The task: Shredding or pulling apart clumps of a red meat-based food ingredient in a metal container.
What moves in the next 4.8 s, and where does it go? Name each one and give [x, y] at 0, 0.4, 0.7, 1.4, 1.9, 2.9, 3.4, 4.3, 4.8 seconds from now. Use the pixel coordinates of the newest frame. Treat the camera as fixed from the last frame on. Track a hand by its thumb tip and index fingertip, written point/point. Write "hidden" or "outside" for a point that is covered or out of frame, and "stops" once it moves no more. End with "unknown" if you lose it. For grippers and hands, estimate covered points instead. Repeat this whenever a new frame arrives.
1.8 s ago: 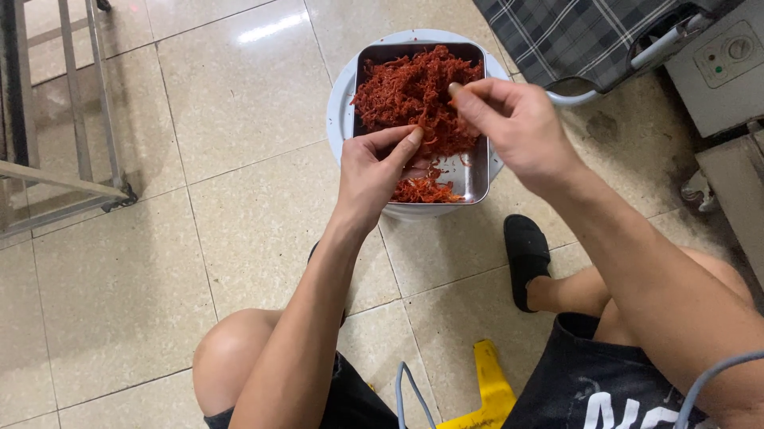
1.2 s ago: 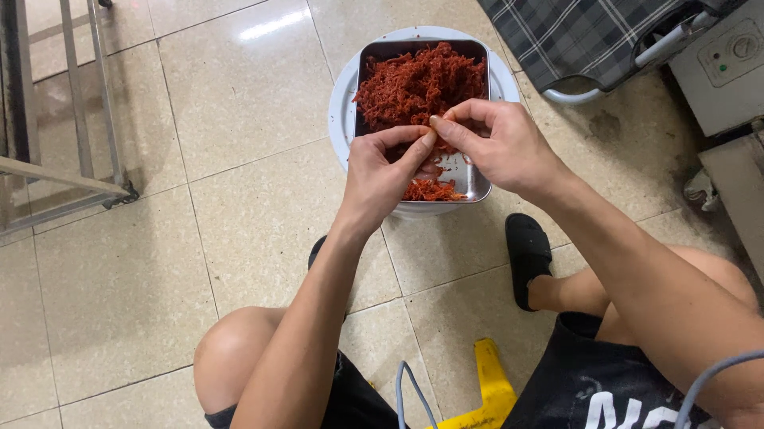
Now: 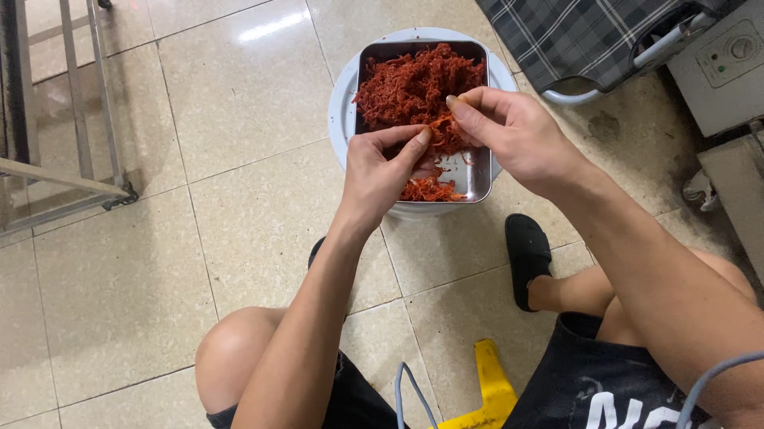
right hand: [457, 109]/[448, 122] [456, 116]/[448, 109] [443, 131]/[440, 124] [439, 131]/[437, 137] [441, 129]/[441, 127] [435, 130]/[440, 131] [454, 106]/[443, 112] [441, 134]/[442, 133] [450, 120]/[445, 117]

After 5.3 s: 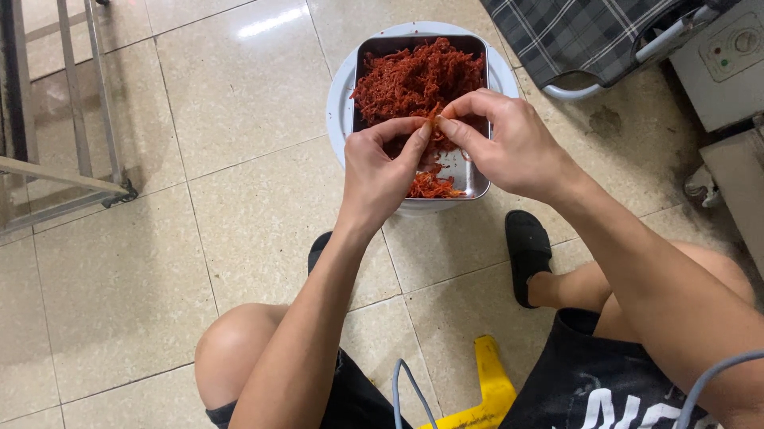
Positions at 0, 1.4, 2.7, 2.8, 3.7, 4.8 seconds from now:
left hand: [427, 127]/[431, 120] [417, 130]/[421, 126] [414, 134]/[424, 113] [418, 134]/[424, 106] [423, 132]/[420, 115] [422, 129]/[425, 118]

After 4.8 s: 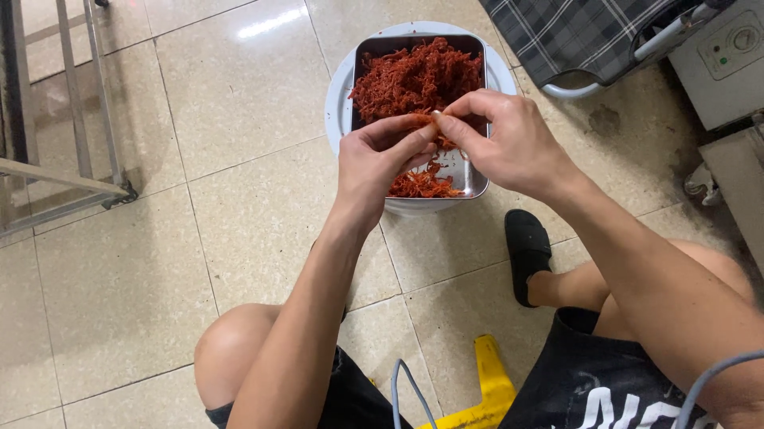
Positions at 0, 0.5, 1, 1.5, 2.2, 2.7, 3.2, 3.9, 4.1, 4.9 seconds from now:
small clump of red shredded meat: [433, 124] [436, 120] [439, 131] [443, 130] [437, 136] [440, 135] [436, 130] [439, 127] [449, 120] [437, 129]
left hand: [420, 129]/[423, 118] [401, 130]/[401, 118] [427, 136]/[431, 122] [429, 135]/[432, 123] [421, 136]/[430, 131] [423, 136]/[430, 133] [415, 131]/[424, 125] [412, 129]/[416, 123] [410, 128]/[416, 123] [414, 125]/[430, 121]
right hand: [443, 121]/[445, 121] [455, 105]/[448, 109] [444, 119]/[437, 124] [451, 117]/[442, 121] [442, 124]/[440, 120] [445, 120]/[446, 117] [448, 118]/[444, 119] [457, 114]/[450, 119] [467, 100]/[454, 102] [451, 119]/[445, 119]

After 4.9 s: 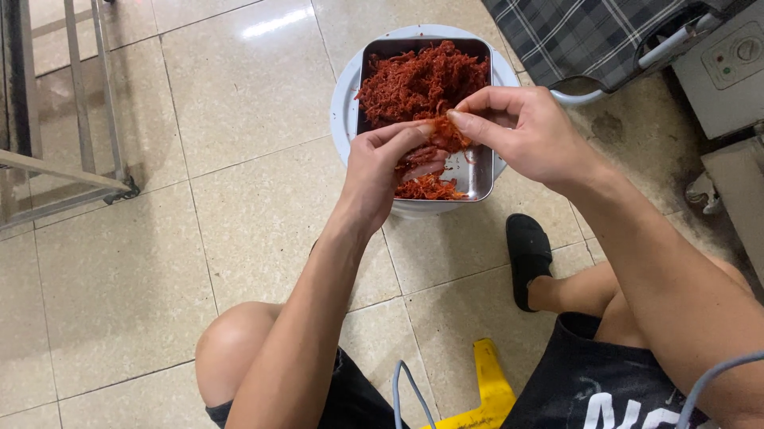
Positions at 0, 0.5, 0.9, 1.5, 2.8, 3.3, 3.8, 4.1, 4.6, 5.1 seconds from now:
left hand: [421, 126]/[436, 122] [420, 127]/[435, 124] [422, 130]/[429, 126] [421, 131]/[432, 130] [422, 140]/[424, 103] [432, 137]/[433, 114] [425, 135]/[431, 132] [415, 130]/[425, 128] [430, 136]/[436, 132] [430, 133]/[438, 130]
right hand: [458, 121]/[451, 121] [459, 121]/[453, 122] [471, 115]/[459, 118] [455, 122]/[454, 116] [469, 113]/[466, 77] [454, 131]/[450, 86] [452, 132]/[451, 72] [468, 111]/[476, 43] [457, 130]/[461, 65] [452, 141]/[457, 76]

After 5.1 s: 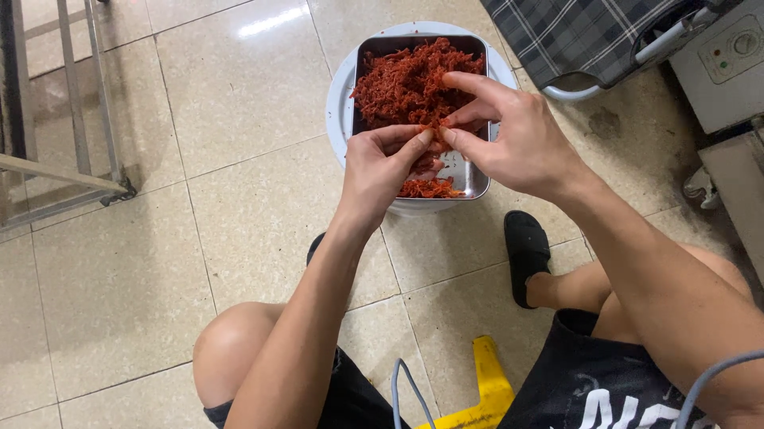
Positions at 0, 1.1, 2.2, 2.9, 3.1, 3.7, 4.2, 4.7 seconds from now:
small clump of red shredded meat: [437, 136] [437, 132] [430, 154] [415, 155] [414, 153] [423, 134] stops
left hand: [425, 131]/[433, 129] [429, 135]/[431, 134] [420, 152]/[416, 158] [394, 111]/[421, 131] [395, 106]/[422, 123] [396, 106]/[429, 118] [412, 121]/[432, 120] [398, 110]/[425, 120]
right hand: [447, 139]/[451, 74] [447, 140]/[441, 73] [448, 153]/[447, 145] [447, 148]/[440, 138] [435, 166]/[434, 148] [442, 137]/[439, 126] [441, 132]/[442, 120] [442, 123]/[440, 109]

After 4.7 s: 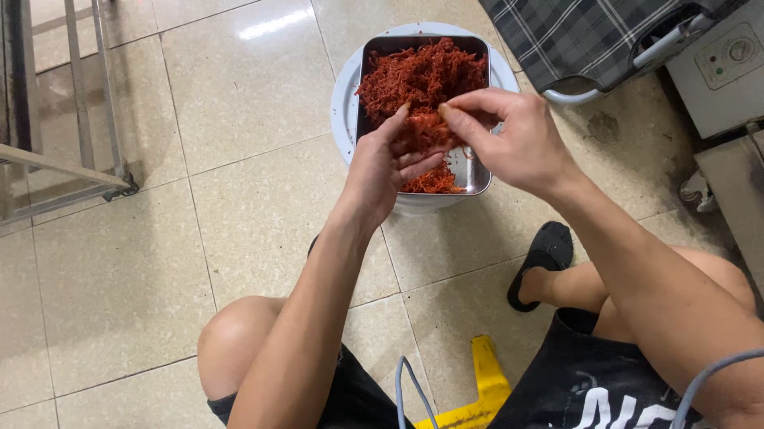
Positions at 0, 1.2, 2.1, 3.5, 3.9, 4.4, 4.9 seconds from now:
small clump of red shredded meat: [429, 129] [433, 122] [424, 126] [429, 118] [430, 119] [404, 125] [427, 162]
left hand: [403, 107]/[429, 117] [418, 133]/[430, 110] [419, 116]/[425, 123] [423, 124]/[427, 126] [421, 124]/[427, 125] [402, 124]/[409, 128] [436, 166]/[424, 166]
right hand: [446, 119]/[444, 106] [448, 119]/[447, 116] [436, 143]/[437, 127] [455, 118]/[451, 111] [451, 123]/[448, 114] [477, 95]/[476, 90] [455, 161]/[459, 148]

